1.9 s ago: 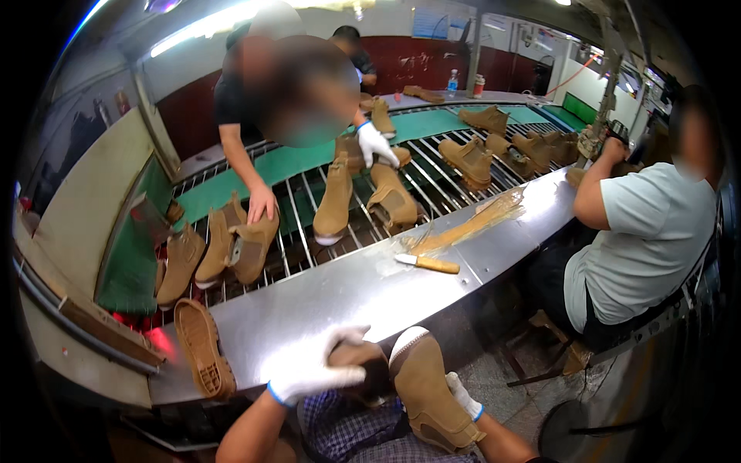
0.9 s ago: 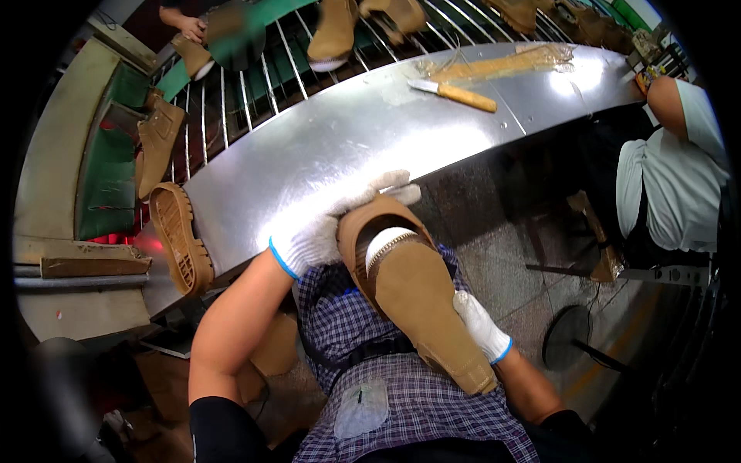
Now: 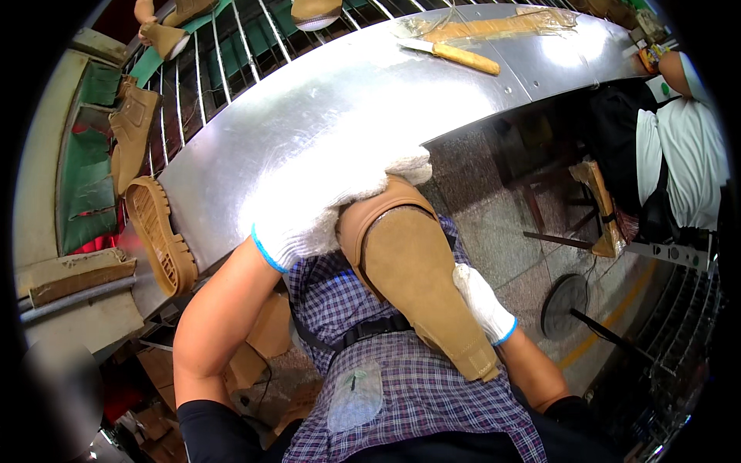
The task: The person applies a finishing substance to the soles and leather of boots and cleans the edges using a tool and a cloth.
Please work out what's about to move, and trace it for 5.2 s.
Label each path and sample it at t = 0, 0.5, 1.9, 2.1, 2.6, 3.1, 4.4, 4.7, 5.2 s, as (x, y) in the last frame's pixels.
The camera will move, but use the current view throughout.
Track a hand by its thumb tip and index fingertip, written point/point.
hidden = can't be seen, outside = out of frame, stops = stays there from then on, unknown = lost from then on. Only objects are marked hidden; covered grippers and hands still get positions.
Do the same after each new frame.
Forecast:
tan suede boot upper: (426, 289) (429, 287) (302, 295) (311, 280) (305, 295) (308, 297) (293, 284) (293, 292) (302, 279)
brown rubber lug sole: (370, 214) (380, 216) (273, 210) (294, 195) (269, 192) (288, 200) (281, 186) (259, 195) (275, 184)
wooden-handled knife: (454, 56) (454, 56) (454, 56) (454, 56) (454, 56) (454, 56) (301, 249) (267, 192) (271, 140)
left hand: (373, 179)/(400, 158) (399, 174)/(429, 160) (217, 211)/(251, 182) (238, 172)/(272, 169) (240, 175)/(275, 174) (245, 173)/(280, 173) (252, 167)/(282, 167) (253, 173)/(285, 169) (263, 162)/(293, 161)
right hand: (450, 267)/(424, 268) (457, 263)/(430, 274) (347, 270)/(328, 210) (364, 265)/(343, 197) (308, 202)/(293, 173) (302, 197)/(291, 167) (294, 231)/(300, 255) (282, 229)/(292, 196) (280, 188)/(297, 124)

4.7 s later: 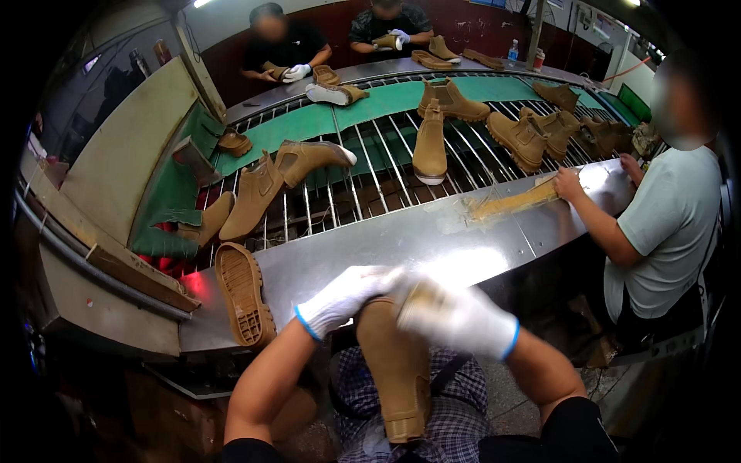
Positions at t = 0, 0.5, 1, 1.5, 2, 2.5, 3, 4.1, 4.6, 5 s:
tan suede boot upper: (394, 365) (396, 359) (404, 359) (413, 361) (309, 279) (315, 296) (339, 277) (430, 281) (395, 334) (393, 351)
brown rubber lug sole: (388, 296) (395, 292) (414, 290) (394, 312) (356, 231) (400, 240) (396, 252) (433, 256) (424, 300) (425, 320)
wooden-handled knife: (415, 295) (405, 264) (452, 243) (443, 251) stops
left hand: (394, 281)/(406, 285) (397, 277)/(411, 281) (395, 269)/(407, 272) (338, 306)/(353, 283) (309, 301)/(286, 268) (309, 335)/(268, 287) (352, 325)/(327, 250) (402, 323)/(378, 270) (398, 383)/(393, 321) (394, 401)/(404, 379)
right hand: (411, 319)/(411, 303) (398, 296)/(413, 258) (440, 255)/(456, 236) (415, 288)/(416, 266) (395, 274)/(389, 219) (451, 216)/(400, 200) (427, 325)/(370, 193) (449, 299)/(444, 265) (445, 376)/(449, 347) (447, 427)/(454, 408)

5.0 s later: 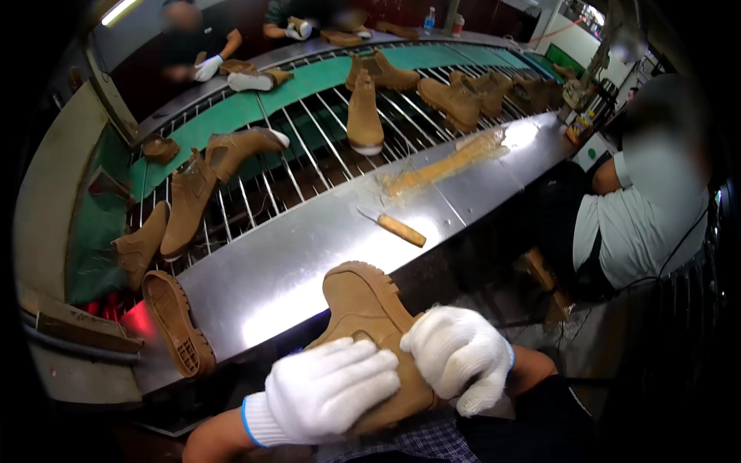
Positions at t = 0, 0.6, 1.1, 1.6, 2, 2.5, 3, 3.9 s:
tan suede boot upper: (368, 347) (371, 364) (375, 360) (368, 362) (375, 359) (373, 359) (285, 284) (288, 285)
brown rubber lug sole: (394, 306) (398, 342) (402, 334) (392, 332) (413, 357) (415, 361) (277, 247) (288, 259)
wooden-handled knife: (394, 227) (394, 227) (394, 227) (394, 227) (394, 227) (394, 227) (402, 207) (280, 312)
left hand: (386, 399)/(390, 375) (395, 434)/(409, 423) (403, 436)/(417, 416) (394, 436)/(408, 419) (397, 435)/(413, 416) (386, 436)/(412, 416) (256, 311)/(252, 321) (286, 320)/(245, 283)
right hand: (453, 411)/(452, 389) (422, 386)/(428, 365) (402, 362)/(405, 365) (387, 335)/(407, 342) (369, 308)/(382, 300) (345, 297)/(385, 302) (420, 216)/(420, 207) (300, 321)/(314, 310)

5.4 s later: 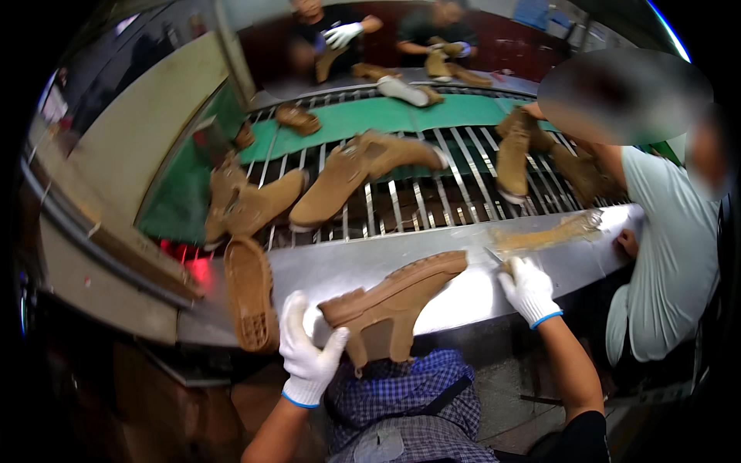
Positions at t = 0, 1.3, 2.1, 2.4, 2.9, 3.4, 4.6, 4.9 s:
tan suede boot upper: (388, 318) (425, 240) (491, 331) (500, 348) (503, 370) (468, 367) (508, 174) (508, 174)
brown rubber lug sole: (394, 286) (513, 202) (579, 283) (577, 309) (567, 339) (509, 337) hidden hidden
tan suede boot upper: (513, 162) (513, 162) (513, 162) (513, 162) (513, 162) (513, 162) (513, 162) (508, 128)
left hand: (353, 329)/(313, 296) (426, 250)/(405, 197) (472, 367)/(475, 300) (477, 383)/(496, 327) (476, 400)/(493, 361) (450, 413)/(470, 396) (342, 323)/(335, 304) (348, 322)/(343, 303)
right hand: (497, 275)/(509, 257) (473, 215)/(457, 164) (511, 354)/(533, 321) (530, 341)/(526, 314) (524, 363)/(518, 319) (505, 366)/(477, 349) (541, 152)/(545, 158) (517, 141)/(532, 142)

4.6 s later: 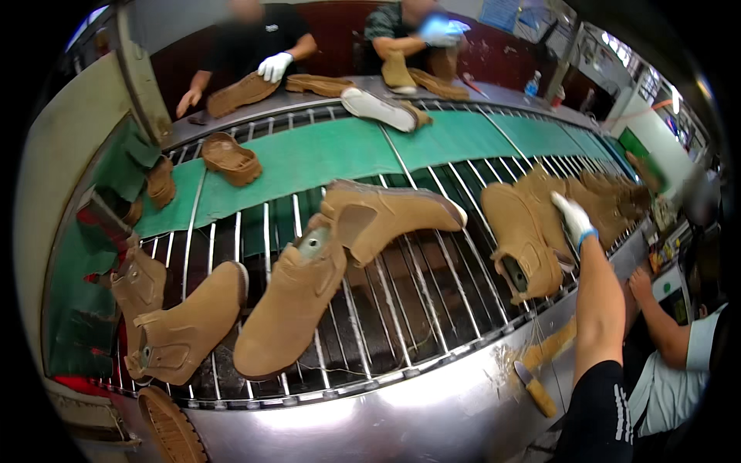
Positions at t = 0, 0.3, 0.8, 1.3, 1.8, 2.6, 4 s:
tan suede boot upper: (546, 203) (523, 180) (581, 305) outside outside outside outside
brown rubber lug sole: (174, 428) (174, 428) (174, 428) (185, 450) outside outside outside
left hand: outside outside outside (158, 416)/(126, 393) (160, 462)/(154, 409) outside outside
right hand: (547, 196)/(546, 199) (518, 184)/(533, 180) (567, 294)/(581, 249) outside outside outside outside

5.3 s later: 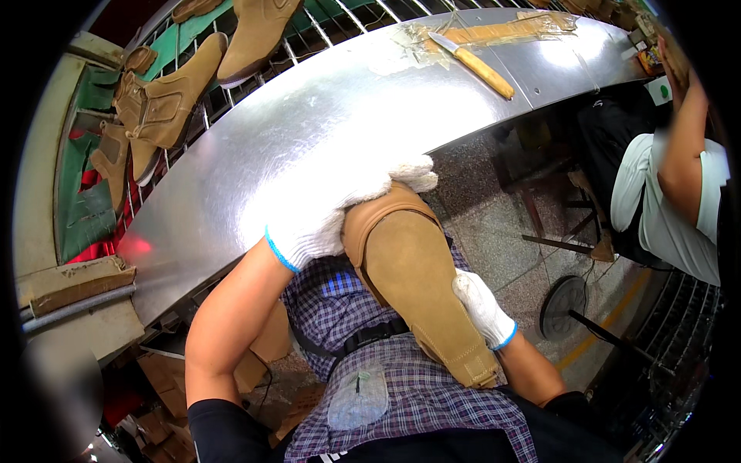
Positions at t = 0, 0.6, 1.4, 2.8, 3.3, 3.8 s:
tan suede boot upper: (426, 295) (420, 291) (317, 301) (344, 305) (340, 343) (163, 221)
brown rubber lug sole: (376, 218) (377, 212) (270, 208) (299, 190) (267, 278) (187, 135)
left hand: (383, 177)/(419, 166) (354, 173)/(420, 166) (238, 187)/(274, 190) (281, 208)/(319, 178) (261, 324)/(304, 270) (176, 288)/(132, 212)
right hand: (448, 276)/(425, 278) (442, 275)/(423, 270) (297, 227)/(282, 194) (314, 185)/(305, 163) (387, 274)/(366, 141) (237, 226)/(217, 73)

